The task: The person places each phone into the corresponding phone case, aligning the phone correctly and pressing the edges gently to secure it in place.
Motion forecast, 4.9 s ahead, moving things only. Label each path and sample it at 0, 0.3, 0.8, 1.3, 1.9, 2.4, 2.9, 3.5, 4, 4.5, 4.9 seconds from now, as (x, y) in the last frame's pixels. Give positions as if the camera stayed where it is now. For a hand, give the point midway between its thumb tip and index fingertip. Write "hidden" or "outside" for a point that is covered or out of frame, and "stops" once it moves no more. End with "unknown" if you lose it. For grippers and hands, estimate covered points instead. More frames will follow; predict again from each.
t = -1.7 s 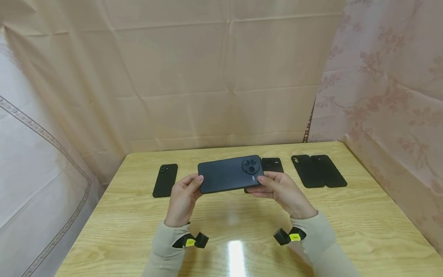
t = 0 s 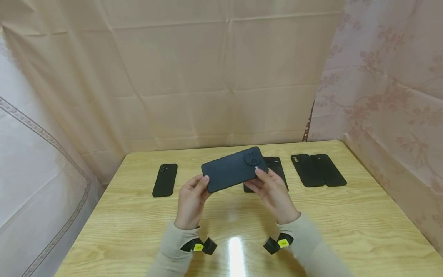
phone in black case: (235, 169) (236, 169) (239, 169) (234, 179) (230, 186) (225, 181) (216, 172) (213, 171) (212, 175) stops
left hand: (211, 176) (213, 177) (218, 178) (216, 180) (219, 190) (215, 187) (206, 179) (203, 176) stops
right hand: (253, 168) (248, 173) (251, 171) (247, 176) (240, 176) (234, 172) (227, 173) (223, 171) (222, 174) stops

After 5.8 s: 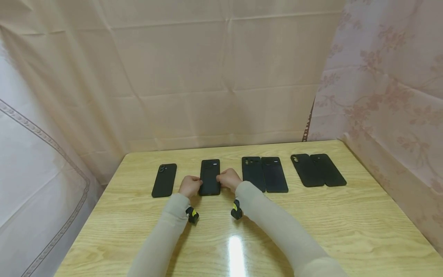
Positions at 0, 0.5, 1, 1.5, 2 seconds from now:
left hand: (201, 180) (203, 177) (217, 171) (240, 175) (249, 178)
right hand: (218, 180) (221, 176) (244, 164) (280, 160) (283, 166)

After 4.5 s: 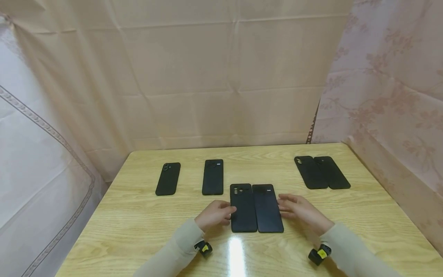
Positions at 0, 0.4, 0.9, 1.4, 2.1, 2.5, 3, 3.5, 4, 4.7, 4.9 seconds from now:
black phone case with camera cutouts: (243, 207) (240, 216) stops
dark blue phone with round camera: (267, 208) (265, 216) (264, 221) stops
left hand: (234, 207) (230, 215) (228, 219) (225, 213) (227, 211) (227, 212) (228, 213) (227, 213) (228, 212) stops
right hand: (280, 199) (278, 204) (278, 209) (279, 208) (279, 210) (279, 208) (280, 207) (280, 207) (275, 207) (270, 208) (270, 209)

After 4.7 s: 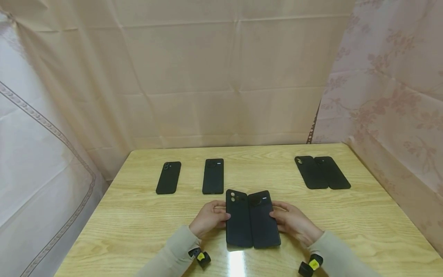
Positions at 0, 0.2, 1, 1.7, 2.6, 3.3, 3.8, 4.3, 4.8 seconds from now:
black phone case with camera cutouts: (239, 219) (239, 218) (235, 204) (234, 187) (239, 181) (246, 184) (247, 184) (247, 185) (245, 188)
dark blue phone with round camera: (264, 219) (264, 219) (265, 207) (261, 190) (257, 183) (247, 186) (247, 185) (247, 185) (245, 188)
left hand: (230, 211) (230, 210) (224, 196) (221, 179) (226, 173) (232, 175) (233, 176) (233, 177) (228, 164)
right hand: (270, 207) (270, 209) (273, 200) (266, 181) (260, 171) (255, 173) stops

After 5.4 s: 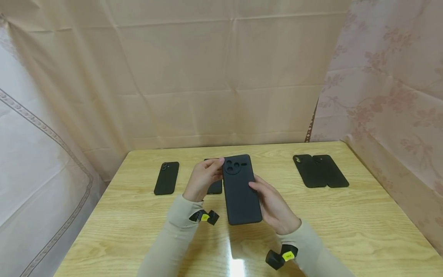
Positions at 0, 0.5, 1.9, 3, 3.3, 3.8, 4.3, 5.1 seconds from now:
black phone case with camera cutouts: (242, 189) (240, 190) (260, 172) (260, 171) (260, 170) (255, 170) (252, 176) (250, 185)
dark blue phone with round camera: (242, 189) (240, 190) (260, 172) (260, 171) (260, 170) (255, 170) (252, 176) (250, 185)
left hand: (226, 161) (226, 162) (247, 195) (251, 193) (251, 191) (242, 188) (232, 186) (225, 185)
right hand: (248, 176) (247, 177) (269, 161) (272, 161) (272, 161) (267, 161) (274, 159) (270, 171)

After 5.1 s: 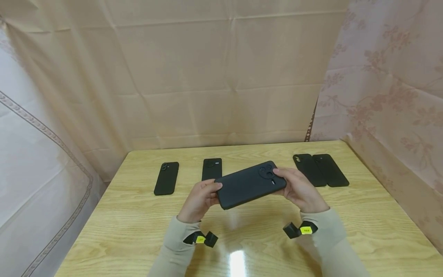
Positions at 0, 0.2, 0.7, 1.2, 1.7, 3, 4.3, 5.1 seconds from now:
black phone case with camera cutouts: (250, 185) (249, 183) (251, 170) (249, 172) (249, 172) (244, 172) (237, 173) (237, 173)
dark blue phone with round camera: (250, 185) (249, 183) (251, 170) (249, 172) (249, 172) (244, 172) (237, 173) (237, 173)
left hand: (225, 185) (224, 182) (220, 176) (224, 180) (225, 183) (217, 174) (209, 173) (210, 173)
right hand: (270, 171) (270, 171) (275, 163) (273, 163) (272, 163) (268, 165) (260, 171) (260, 171)

